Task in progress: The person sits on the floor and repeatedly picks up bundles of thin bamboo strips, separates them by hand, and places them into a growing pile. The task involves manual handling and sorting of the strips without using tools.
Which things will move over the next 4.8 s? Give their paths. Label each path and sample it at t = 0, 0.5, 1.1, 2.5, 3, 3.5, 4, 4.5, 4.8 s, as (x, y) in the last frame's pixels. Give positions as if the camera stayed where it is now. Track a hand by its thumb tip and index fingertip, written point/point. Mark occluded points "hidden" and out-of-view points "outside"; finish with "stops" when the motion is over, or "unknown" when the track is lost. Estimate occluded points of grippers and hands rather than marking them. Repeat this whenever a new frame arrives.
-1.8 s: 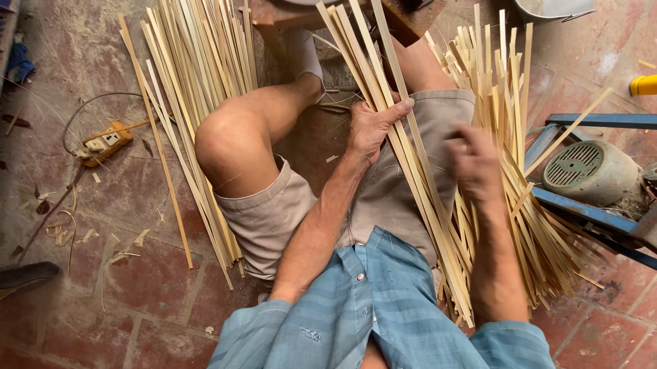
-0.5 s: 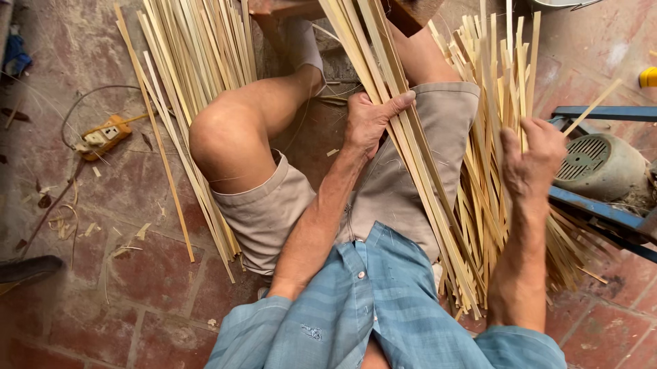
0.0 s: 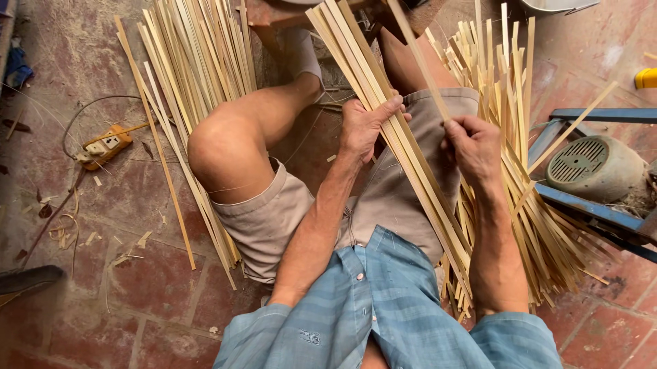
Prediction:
bundle of bamboo strips: (407, 154) (409, 150) (406, 158) (409, 154) (410, 161) (412, 145) (421, 158) (412, 158) (414, 155)
bamboo strip: (456, 135) (427, 53) hidden hidden hidden hidden hidden hidden hidden
bamboo strip: hidden hidden hidden hidden (480, 174) (433, 55) (506, 153) hidden hidden
bamboo strip: hidden hidden hidden hidden hidden hidden hidden (468, 130) (432, 55)
left hand: (397, 99)/(399, 97) (401, 99)/(400, 100) (403, 99)/(400, 97) (400, 99)/(399, 97) (403, 100)/(403, 98) (408, 110)/(407, 104) (413, 108)/(412, 110) (395, 94)/(397, 93) (403, 101)/(405, 97)
right hand: (448, 121)/(442, 124) (417, 28)/(412, 42) (428, 143)/(427, 132) (473, 114)/(471, 118) (461, 132)/(457, 140) (424, 35)/(418, 39) (480, 135)/(495, 123) (459, 106)/(454, 104) (422, 31)/(419, 42)

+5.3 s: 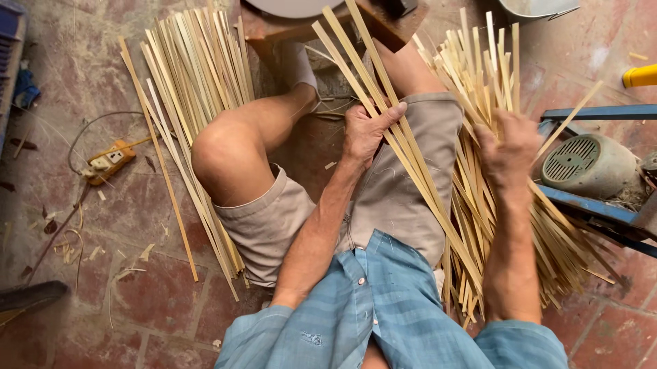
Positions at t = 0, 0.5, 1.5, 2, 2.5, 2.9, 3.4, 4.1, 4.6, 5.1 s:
bundle of bamboo strips: (411, 162) (409, 162) (414, 144) (416, 161) (421, 162) hidden hidden hidden hidden hidden
bundle of bamboo strips: hidden hidden hidden hidden hidden hidden hidden hidden (201, 184) (188, 213)
bamboo strip: hidden hidden (419, 148) (430, 75) (476, 130) hidden hidden hidden hidden hidden
bamboo strip: hidden hidden hidden hidden hidden (433, 149) (421, 68) hidden hidden hidden
left hand: (401, 109)/(399, 109) (391, 101)/(393, 99) (410, 113)/(410, 114) (401, 108)/(396, 106) (395, 103)/(395, 113) (416, 115)/(419, 121) (98, 158)/(105, 155) (208, 178)/(177, 190) (209, 189)/(204, 181) (195, 206)/(192, 198)
right hand: (466, 129)/(476, 119) (447, 111)/(441, 108) (425, 136)/(424, 131) (420, 59)/(412, 66) (465, 110)/(461, 109) (431, 146)/(424, 146) (419, 59)/(411, 59) (484, 163)/(481, 156) (451, 164)/(451, 172) (467, 162)/(460, 156)

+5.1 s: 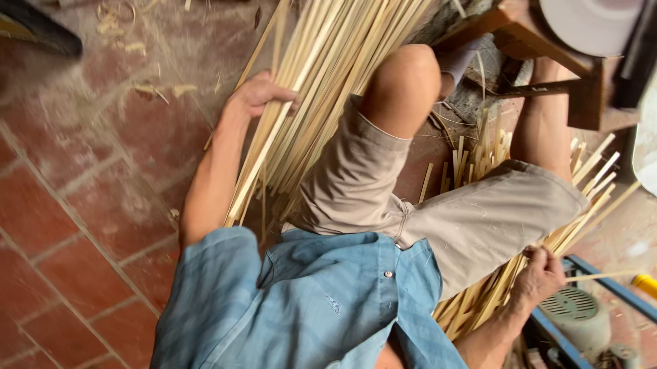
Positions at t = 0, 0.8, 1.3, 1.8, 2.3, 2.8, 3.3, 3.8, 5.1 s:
bundle of bamboo strips: (282, 97) (353, 106) (410, 112) (464, 161) (513, 206) (496, 203) (498, 182) (501, 194) (502, 195)
bamboo strip: hidden hidden hidden hidden hidden (545, 242) (577, 159) (585, 245) hidden
left hand: (296, 98)/(294, 87) (425, 146)/(425, 133) (450, 138)/(451, 127) (492, 165)/(490, 157) (537, 186)/(534, 179) (537, 168)/(535, 165) (526, 151)/(525, 143) (546, 139)/(538, 132) (540, 149)/(537, 137)
right hand: (539, 253)/(535, 244) (331, 113)/(321, 87) (398, 150)/(429, 120) unknown

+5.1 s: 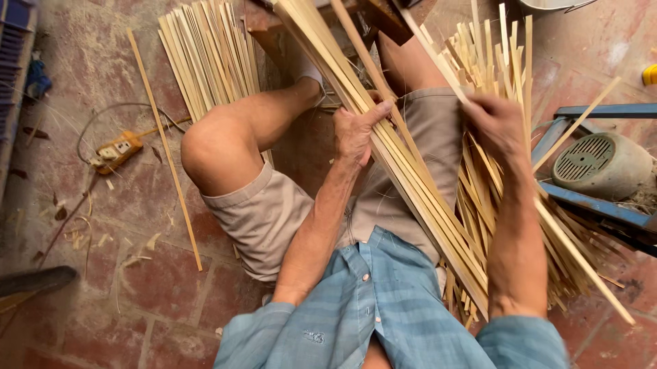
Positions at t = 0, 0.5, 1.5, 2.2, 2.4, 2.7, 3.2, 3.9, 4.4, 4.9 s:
bamboo strip: hidden (453, 146) (446, 91) hidden hidden hidden hidden hidden hidden hidden
bamboo strip: hidden hidden hidden (422, 138) (456, 139) (466, 132) (467, 122) (478, 154) (442, 80) hidden
left hand: (389, 102)/(382, 91) (392, 104)/(384, 97) (390, 105)/(383, 99) (399, 107)/(394, 102) (392, 104)/(389, 100) (396, 111)/(391, 103) (397, 107)/(389, 103) (399, 110)/(395, 104) (401, 112)/(395, 111) (409, 113)/(404, 113)
right hand: (464, 90)/(464, 96) (444, 131)/(444, 128) (427, 58)/(427, 58) (441, 135)/(454, 116) (442, 126)/(444, 109) (436, 82)/(441, 71) (439, 74)/(442, 80) (452, 99)/(452, 87) (430, 65)/(428, 57) (432, 133)/(430, 122)

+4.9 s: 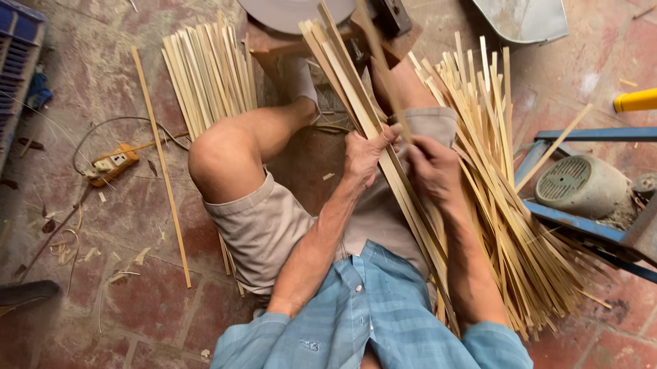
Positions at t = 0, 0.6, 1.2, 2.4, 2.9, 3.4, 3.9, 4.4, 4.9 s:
bamboo strip: (413, 152) (413, 81) hidden hidden hidden hidden hidden hidden hidden
bamboo strip: hidden hidden hidden hidden (463, 172) (439, 112) hidden hidden hidden
bamboo strip: hidden hidden hidden hidden hidden hidden (432, 164) (418, 96) (503, 203)
right hand: (418, 149)/(417, 138) (407, 67)/(400, 61) (418, 152)/(417, 142) (441, 151)/(455, 136) (432, 112)/(431, 114) (426, 90)/(423, 101) (424, 146)/(423, 139) (400, 66)/(404, 78) (457, 165)/(475, 152)

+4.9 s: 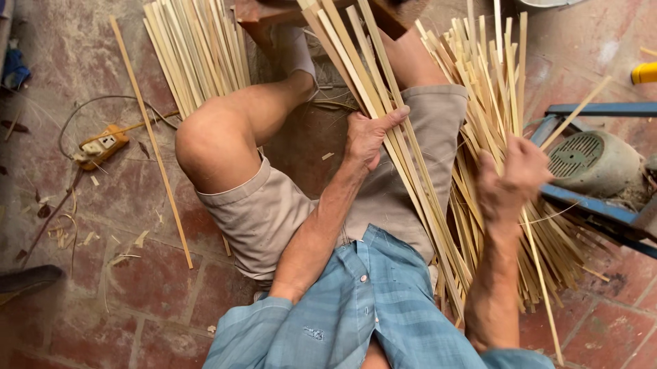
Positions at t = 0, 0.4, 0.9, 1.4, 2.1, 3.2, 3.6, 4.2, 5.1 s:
bamboo strip: hidden (470, 172) (425, 65) (503, 169) hidden hidden hidden hidden hidden
bamboo strip: hidden hidden hidden hidden hidden (476, 172) (436, 104) hidden hidden
bamboo strip: hidden hidden hidden hidden hidden hidden hidden (437, 155) (500, 172)
right hand: (470, 153)/(490, 139) (446, 125)/(441, 128) (412, 40)/(406, 43) (475, 134)/(480, 125) (421, 50)/(415, 53) (442, 113)/(448, 100) (408, 40)/(413, 55) (431, 137)/(432, 125) (457, 119)/(470, 116)

